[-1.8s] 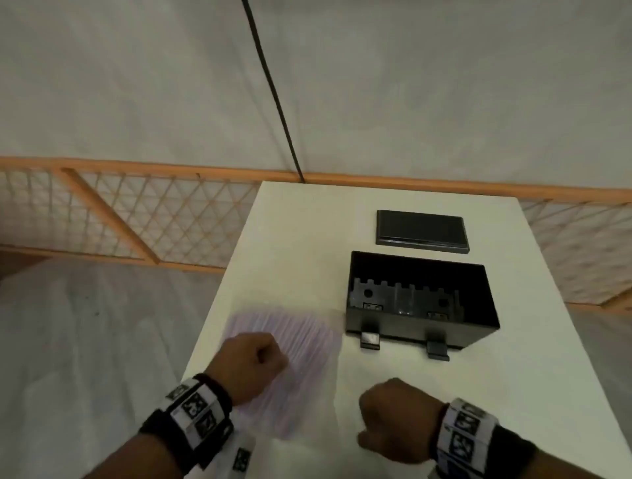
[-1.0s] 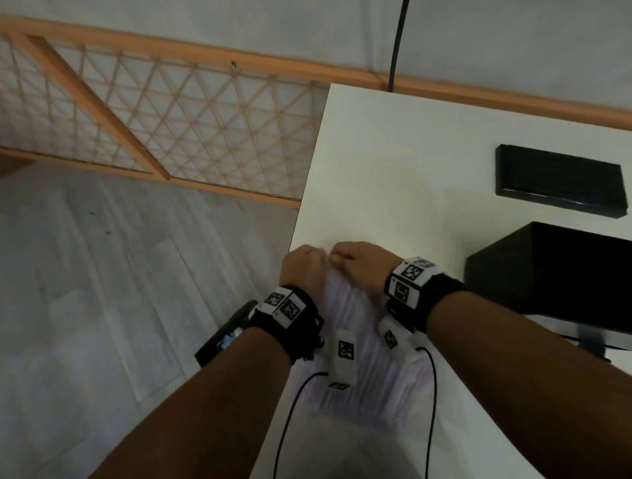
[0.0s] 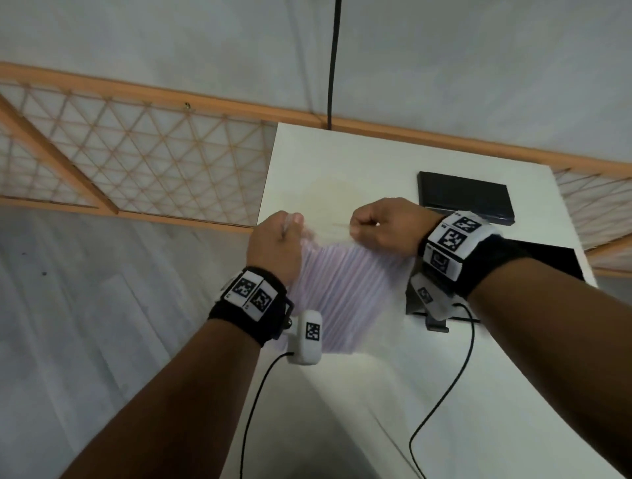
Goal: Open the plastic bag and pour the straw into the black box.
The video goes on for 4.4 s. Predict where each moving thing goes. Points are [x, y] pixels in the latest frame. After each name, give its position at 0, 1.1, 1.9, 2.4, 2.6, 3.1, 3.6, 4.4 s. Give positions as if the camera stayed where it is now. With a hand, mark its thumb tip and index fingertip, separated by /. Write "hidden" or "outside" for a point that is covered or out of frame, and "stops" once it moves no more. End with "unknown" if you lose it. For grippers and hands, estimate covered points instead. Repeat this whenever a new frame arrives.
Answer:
clear plastic bag: [344, 294] [375, 231] [481, 202] [519, 180] [512, 174] [549, 175] [521, 225] [536, 237]
bundle of pink and blue straws: [341, 296] [375, 229] [485, 210] [508, 189] [504, 179] [535, 180] [503, 228] [503, 250]
left hand: [294, 212]/[303, 235] [330, 220]/[347, 228] [457, 178]/[459, 190] [538, 186]/[491, 191] [562, 204]/[495, 191] [558, 246]/[530, 194] [516, 286]/[488, 220] [514, 283]/[502, 226]
right hand: [352, 228]/[361, 242] [409, 224]/[394, 221] [508, 155]/[473, 183] [556, 192]/[547, 197] [564, 167]/[533, 173] [533, 232]/[510, 194] [509, 284]/[506, 248] [532, 284]/[545, 234]

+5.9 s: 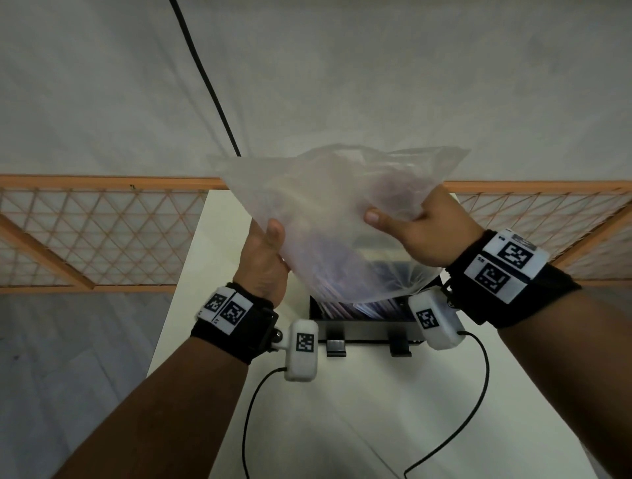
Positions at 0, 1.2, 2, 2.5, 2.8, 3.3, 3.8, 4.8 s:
clear plastic bag: [341, 217] [342, 189] [331, 144] [318, 140] [302, 138] [309, 107] [305, 95] [290, 120]
pair of striped straws: hidden hidden hidden hidden hidden hidden [285, 266] [303, 334]
left hand: [292, 210]/[292, 199] [266, 229]/[319, 229] [268, 221]/[313, 218] [262, 226]/[303, 219] [258, 230]/[302, 230] [251, 239]/[304, 236] [256, 249]/[294, 248] [307, 347]/[290, 335]
right hand: [362, 209]/[382, 219] [359, 179]/[366, 180] [365, 148]/[366, 144] [351, 132]/[356, 132] [338, 131]/[343, 127] [351, 108]/[354, 118] [361, 74]/[366, 83] [342, 81]/[342, 104]

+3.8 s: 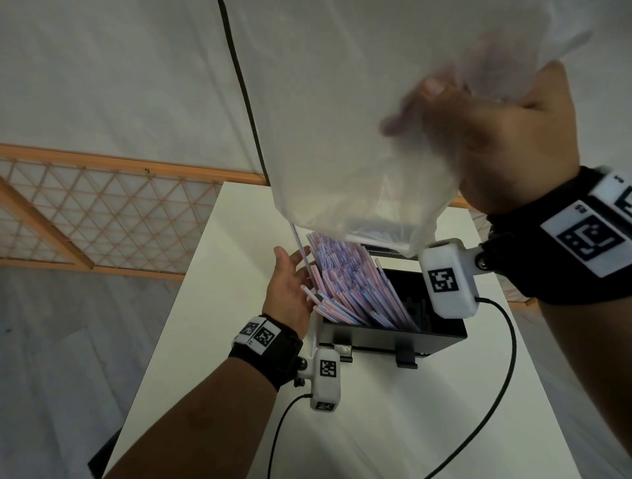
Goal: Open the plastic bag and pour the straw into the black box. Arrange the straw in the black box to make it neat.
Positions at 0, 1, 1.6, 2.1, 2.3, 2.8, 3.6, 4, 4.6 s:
clear plastic bag: [360, 99] [334, 127] [268, 141] [202, 289] [248, 314] [263, 322] [256, 326] [253, 345] [235, 349]
pair of striped straws: [304, 267] [310, 336] [282, 326] [220, 333] [190, 336] [235, 292] [263, 295] [247, 323] [255, 302]
single striped straw: hidden hidden hidden hidden hidden [246, 305] [246, 305] [246, 305] [272, 326]
left hand: [279, 246]/[313, 249] [313, 349]/[296, 336] [282, 352]/[279, 357] [208, 350]/[212, 356] [203, 348]/[204, 349] [250, 297]/[246, 313] [270, 326]/[258, 324] [267, 348]/[246, 353] [259, 338]/[268, 334]
right hand: [425, 85]/[422, 93] [404, 89]/[397, 112] [312, 125]/[320, 130] [204, 319]/[193, 299] [253, 338]/[243, 314] [251, 370]/[267, 337] [265, 384]/[257, 366] [285, 387]/[288, 360] [291, 353]/[283, 345]

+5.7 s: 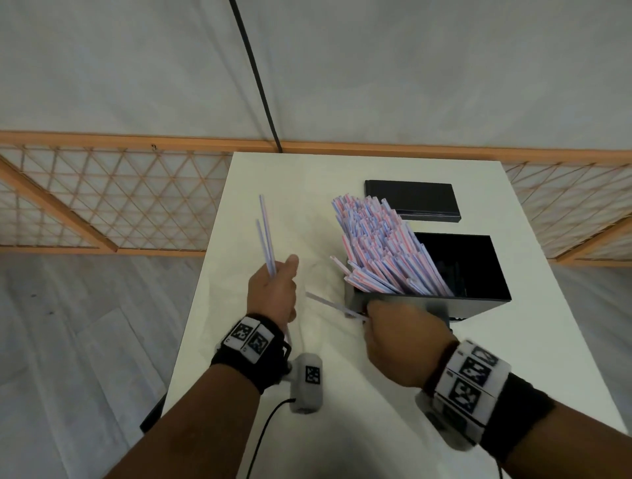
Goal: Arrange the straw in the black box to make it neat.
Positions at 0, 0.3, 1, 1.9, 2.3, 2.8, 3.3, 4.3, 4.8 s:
bundle of pink and blue straws: [385, 252] [385, 252] [385, 252] [385, 252] [385, 252] [382, 241] [378, 236] [373, 279] [373, 282]
open black box: [427, 277] [427, 277] [427, 277] [427, 277] [427, 277] [427, 277] [427, 277] [422, 301] [426, 313]
pair of striped straws: [269, 252] [281, 227] [463, 178] [499, 212] hidden hidden hidden hidden hidden
single striped straw: [346, 310] [453, 263] [543, 179] [552, 213] hidden hidden hidden hidden hidden
left hand: [292, 256]/[289, 276] [309, 208]/[311, 239] [453, 233]/[437, 242] [320, 168]/[317, 157] [313, 203]/[331, 215] [343, 190]/[382, 199] [377, 204]/[367, 206] [324, 244]/[357, 239] [385, 321]/[354, 314]
right hand: [366, 324]/[369, 321] [426, 278]/[449, 302] [438, 168]/[424, 203] [448, 202]/[484, 241] [425, 284]/[449, 235] [386, 293]/[399, 249] [377, 278]/[385, 220] [396, 334]/[434, 335] [403, 344]/[413, 335]

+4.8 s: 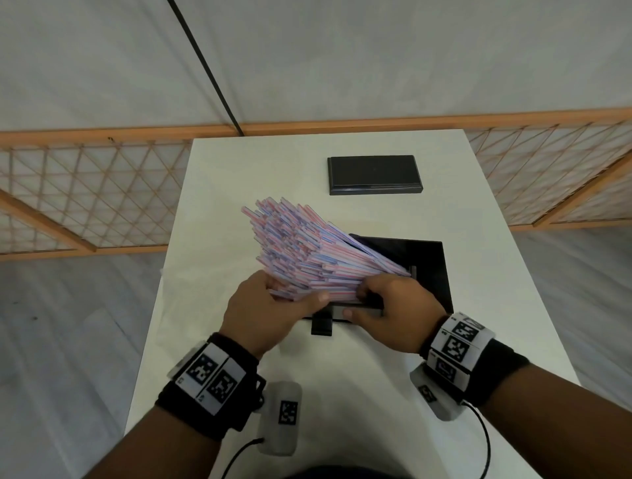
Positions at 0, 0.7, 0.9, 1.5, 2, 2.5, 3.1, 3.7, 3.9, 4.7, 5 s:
bundle of pink and blue straws: [318, 255] [318, 247] [316, 246] [317, 249] [315, 248] [316, 248] [314, 250] [294, 246] stops
left hand: [326, 290]/[301, 287] [343, 278]/[336, 299] [340, 266]/[340, 285] [304, 255]/[278, 278] [334, 266]/[332, 283] [324, 256]/[310, 286] [280, 241]/[292, 252] [286, 240]/[286, 246] [278, 236]/[275, 245] [307, 243]/[266, 236] [282, 241]/[260, 246]
right hand: [348, 312]/[364, 304] [351, 293]/[373, 314] [361, 284]/[371, 303] [350, 298]/[363, 307] [358, 291]/[380, 314] [353, 292]/[380, 313] [331, 324]/[344, 315] [324, 328]/[342, 316] [312, 322]/[326, 314] [303, 307]/[314, 295] [319, 310]/[340, 303]

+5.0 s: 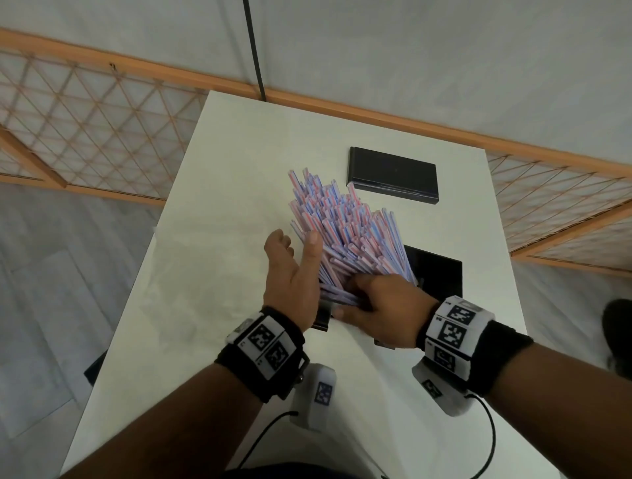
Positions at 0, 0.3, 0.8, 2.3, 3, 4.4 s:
left hand: [317, 229]/[280, 227] [321, 234]/[290, 233] [323, 242]/[314, 267] [316, 234]/[287, 219] [331, 228]/[291, 218] [342, 224]/[331, 229]
right hand: [334, 307]/[354, 304] [370, 317]/[365, 312] [351, 316]/[364, 309] [328, 313]/[344, 297] [350, 317]/[355, 298] [330, 317]/[328, 291]

